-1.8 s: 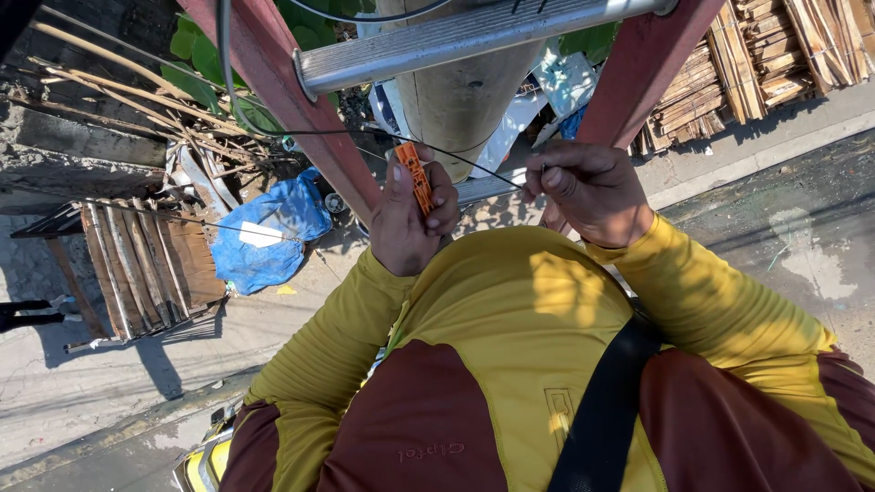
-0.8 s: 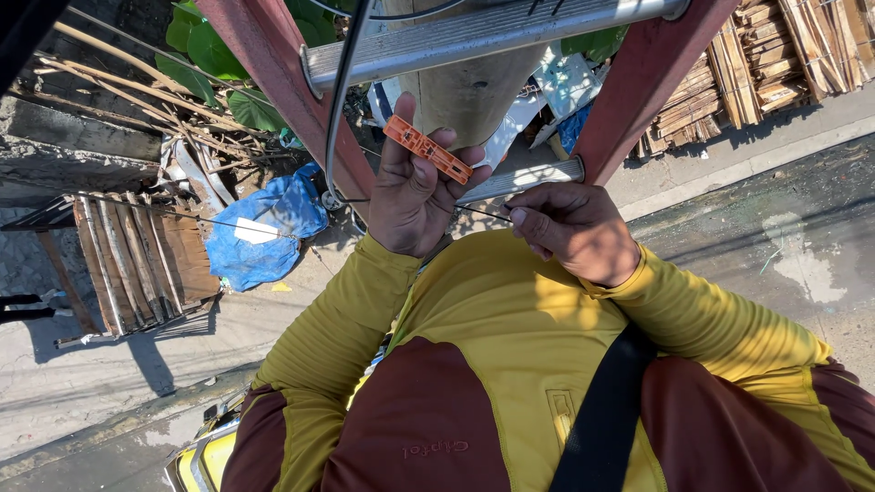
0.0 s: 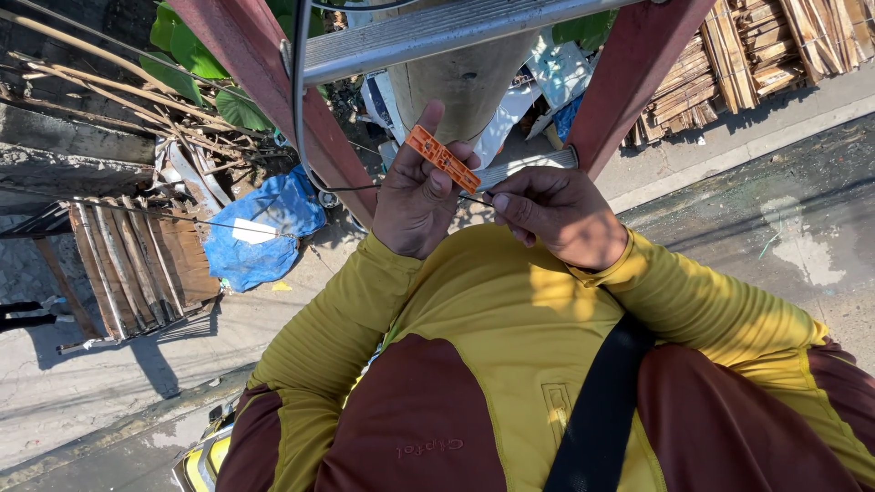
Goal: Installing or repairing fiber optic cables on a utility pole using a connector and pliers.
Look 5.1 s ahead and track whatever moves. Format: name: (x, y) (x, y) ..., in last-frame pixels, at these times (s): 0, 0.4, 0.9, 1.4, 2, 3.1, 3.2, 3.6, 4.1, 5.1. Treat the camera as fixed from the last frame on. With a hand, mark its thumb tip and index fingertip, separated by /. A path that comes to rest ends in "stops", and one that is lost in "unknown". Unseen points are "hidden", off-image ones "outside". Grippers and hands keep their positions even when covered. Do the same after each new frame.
orange fiber stripping tool: (443, 159) (450, 161) (456, 162) (461, 163) (466, 172) (467, 175) (467, 173) (467, 175) (458, 170) (385, 148)
thin black fiber optic cable: (366, 187) (369, 203) (373, 203) (378, 176) (376, 188) (373, 190) (373, 194) (372, 200) (362, 207) (414, 190)
left hand: (436, 178)/(436, 108) (445, 180)/(443, 112) (451, 180)/(449, 115) (461, 183)/(462, 128) (416, 151)/(467, 156) (474, 183)/(472, 152) (472, 181)/(471, 153) (472, 181)/(471, 154) (464, 175)/(463, 149) (401, 140)/(398, 131)
right hand: (501, 200)/(493, 208) (503, 197)/(501, 186) (499, 199)/(496, 180) (495, 197)/(489, 191) (495, 193)/(492, 186) (497, 199)/(494, 187) (496, 197)/(496, 175) (498, 202)/(502, 175) (510, 206)/(514, 177) (555, 229)/(552, 193)

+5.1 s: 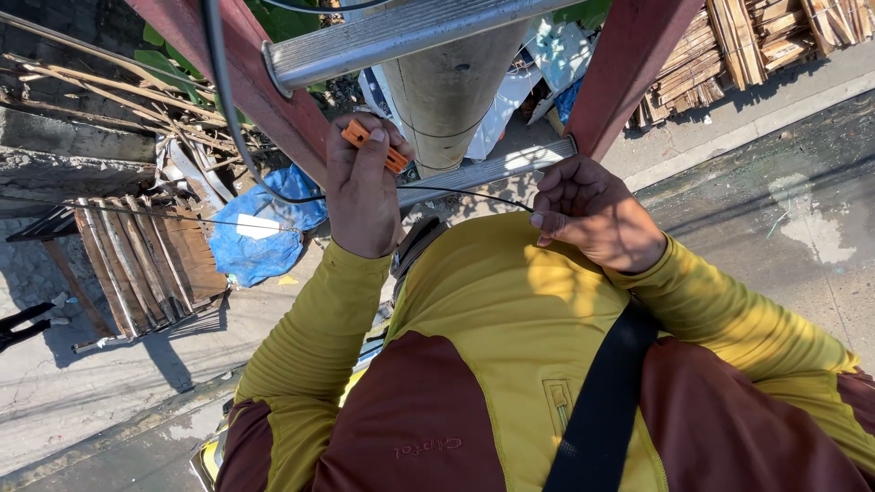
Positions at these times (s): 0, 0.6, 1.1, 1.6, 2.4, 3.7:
orange fiber stripping tool: (375, 146) (439, 179) (390, 154) (438, 177) (387, 162) (510, 207)
thin black fiber optic cable: (407, 187) (382, 184) (346, 179) (383, 176) (346, 188) (382, 155)
left hand: (391, 138)/(388, 128) (480, 198)/(446, 169) (440, 170)/(400, 144) (473, 192)/(436, 160) (421, 166)/(381, 146) (493, 205)/(504, 196)
right hand: (552, 222)/(547, 186) (530, 217)/(535, 184) (534, 220)/(537, 185) (533, 216)/(538, 183) (536, 215)/(540, 181) (532, 220)/(522, 187)

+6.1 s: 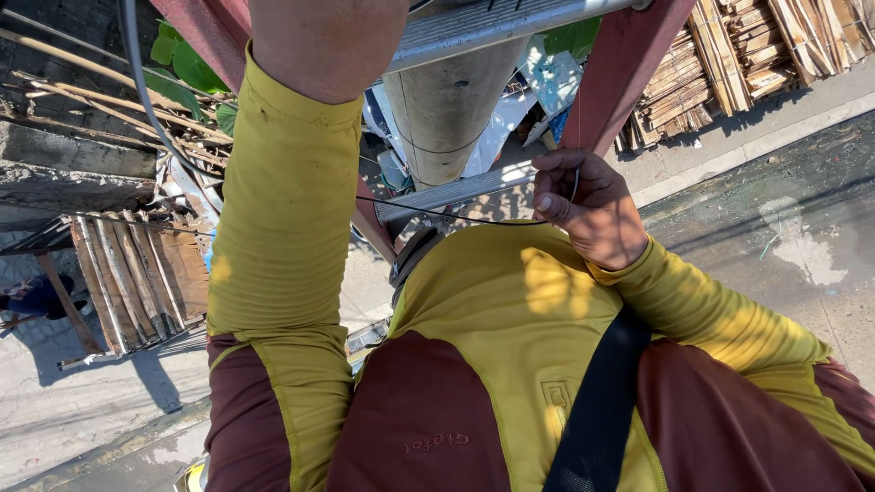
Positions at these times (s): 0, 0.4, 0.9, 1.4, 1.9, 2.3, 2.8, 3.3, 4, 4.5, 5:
thin black fiber optic cable: (396, 205) (396, 197) (403, 196) (409, 212) (391, 216) (388, 209) (389, 198) (395, 206) (394, 208) (385, 212) (371, 216)
clear packet with green connector: hidden hidden hidden hidden hidden hidden hidden (413, 238) (420, 244) (416, 233) (464, 206)
right hand: (541, 203)/(539, 164) (541, 200)/(538, 162) (537, 208)/(534, 162) (543, 196)/(536, 162) (579, 180)/(554, 183) (556, 193)/(536, 199) (548, 194)/(527, 192) (552, 197)/(530, 194) (547, 196)/(526, 194) (544, 197)/(523, 194) (519, 208)/(514, 187)

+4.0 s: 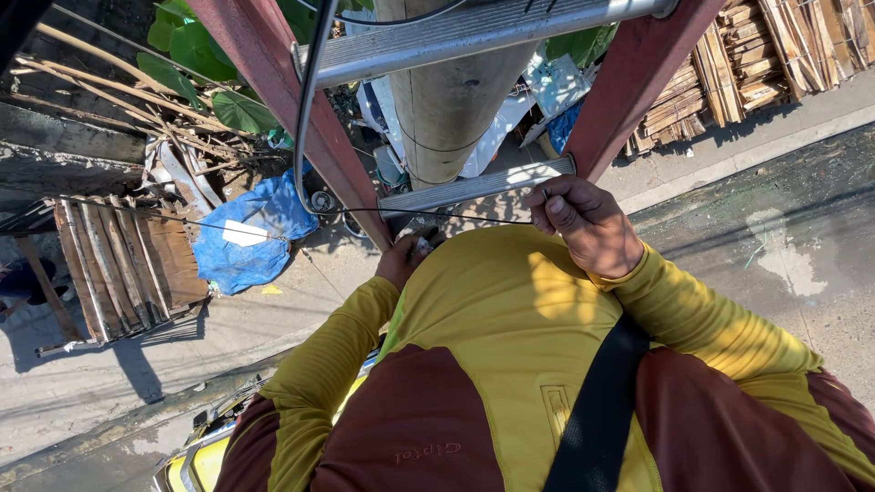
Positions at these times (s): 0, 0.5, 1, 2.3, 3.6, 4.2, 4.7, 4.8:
thin black fiber optic cable: (396, 210) (388, 215) (373, 218) (377, 222) (384, 231) (379, 255) (387, 226) (390, 231)
clear packet with green connector: (417, 245) (414, 234) (470, 213) (490, 223) (495, 214) (499, 223) (495, 206) (497, 207)
left hand: (426, 257)/(421, 247) (410, 245)/(410, 229) (460, 221)/(471, 206) (496, 198)/(496, 183) (493, 195)/(498, 186) (497, 192)/(489, 193) (497, 184)/(496, 171) (498, 185)/(499, 178)
right hand: (554, 207)/(531, 203) (551, 207)/(529, 203) (524, 217)/(520, 195) (514, 192)/(512, 188) (507, 193)/(509, 190) (515, 192)/(507, 193) (511, 190)/(509, 182) (510, 189)/(507, 185)

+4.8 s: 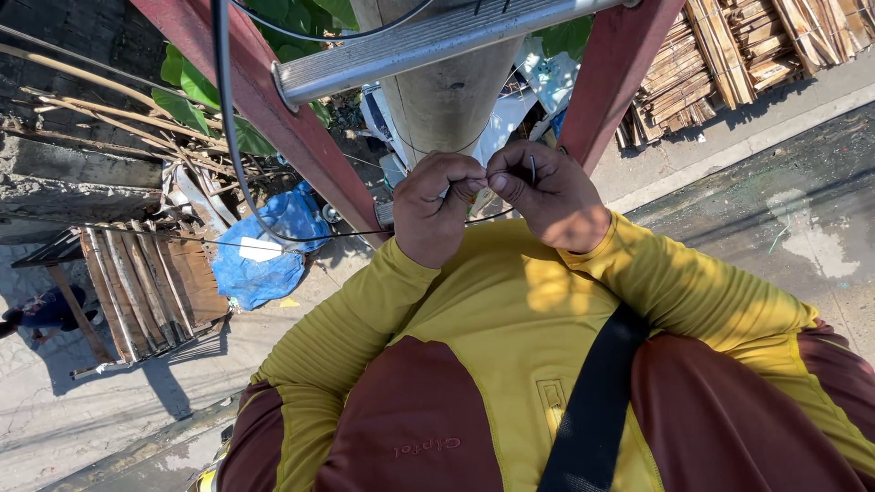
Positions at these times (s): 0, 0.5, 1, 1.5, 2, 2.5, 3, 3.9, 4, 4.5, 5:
thin black fiber optic cable: (379, 231) (370, 252) (376, 238) (366, 247) (370, 206) (358, 239) (356, 237) (385, 184) (385, 188) (383, 192) (364, 222)
clear packet with green connector: (481, 200) (485, 203) (474, 190) (463, 195) (482, 178) (485, 181) (489, 182) (489, 180) (491, 179) (482, 182) (484, 183)
left hand: (480, 178)/(480, 171) (473, 182)/(477, 179) (446, 171)/(448, 164) (422, 165)/(423, 157) (456, 187)/(467, 156) (465, 207)/(459, 183) (460, 198)/(450, 188) (486, 184)/(494, 176) (484, 181)/(493, 176) (467, 165)/(485, 183) (467, 204)/(489, 162)
right hand: (493, 181)/(490, 177) (500, 171)/(499, 177) (508, 174)/(509, 168) (490, 196)/(489, 182) (511, 178)/(511, 162) (514, 181)/(506, 159) (512, 187)/(502, 168) (505, 185)/(500, 186) (500, 187)/(498, 188) (503, 201)/(501, 201) (508, 175)/(514, 167)

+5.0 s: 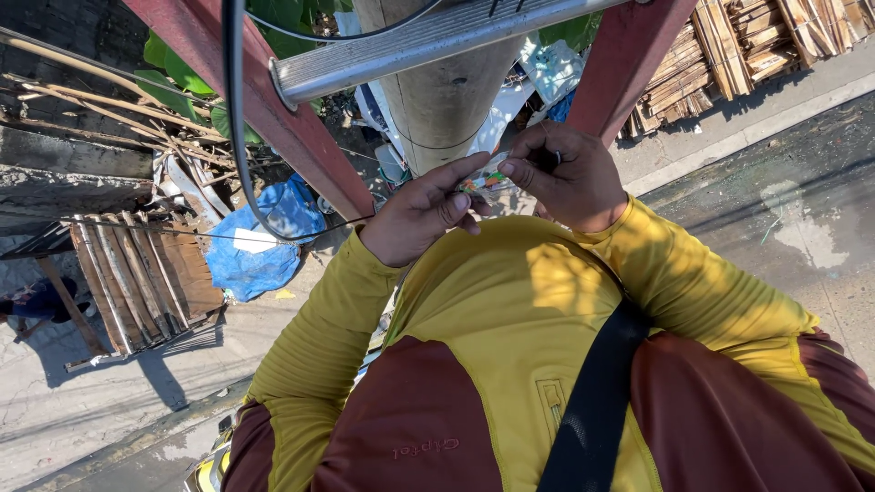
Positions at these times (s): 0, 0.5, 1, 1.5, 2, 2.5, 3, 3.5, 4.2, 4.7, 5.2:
thin black fiber optic cable: (362, 219) (375, 235) (378, 220) (380, 248) (380, 245) (384, 207) (379, 252) (381, 244) (381, 244) (355, 261) (400, 243)
clear packet with green connector: (485, 179) (483, 181) (478, 181) (477, 183) (476, 182) (474, 178) (470, 180) (475, 185) (480, 187) (445, 176) (357, 62)
small orange connector cap: hidden hidden hidden hidden hidden hidden (491, 181) (500, 176) (512, 166) (525, 160) (522, 164)
left hand: (468, 200)/(490, 157) (459, 182)/(466, 173) (461, 183)/(469, 172) (465, 184)/(469, 171) (475, 189)/(473, 174) (473, 187)/(478, 168) (474, 187)/(474, 172) (485, 193)/(482, 169) (497, 207)/(489, 163) (456, 180)/(456, 160) (359, 99)/(350, 52)
right hand: (510, 170)/(516, 162) (507, 183)/(502, 170) (501, 182)/(487, 167) (489, 191)/(483, 176) (491, 187)/(494, 175) (490, 182)/(495, 170) (497, 184)/(498, 177) (511, 177)/(509, 178) (523, 165)/(516, 165) (539, 157)/(533, 153) (531, 165)/(528, 160)

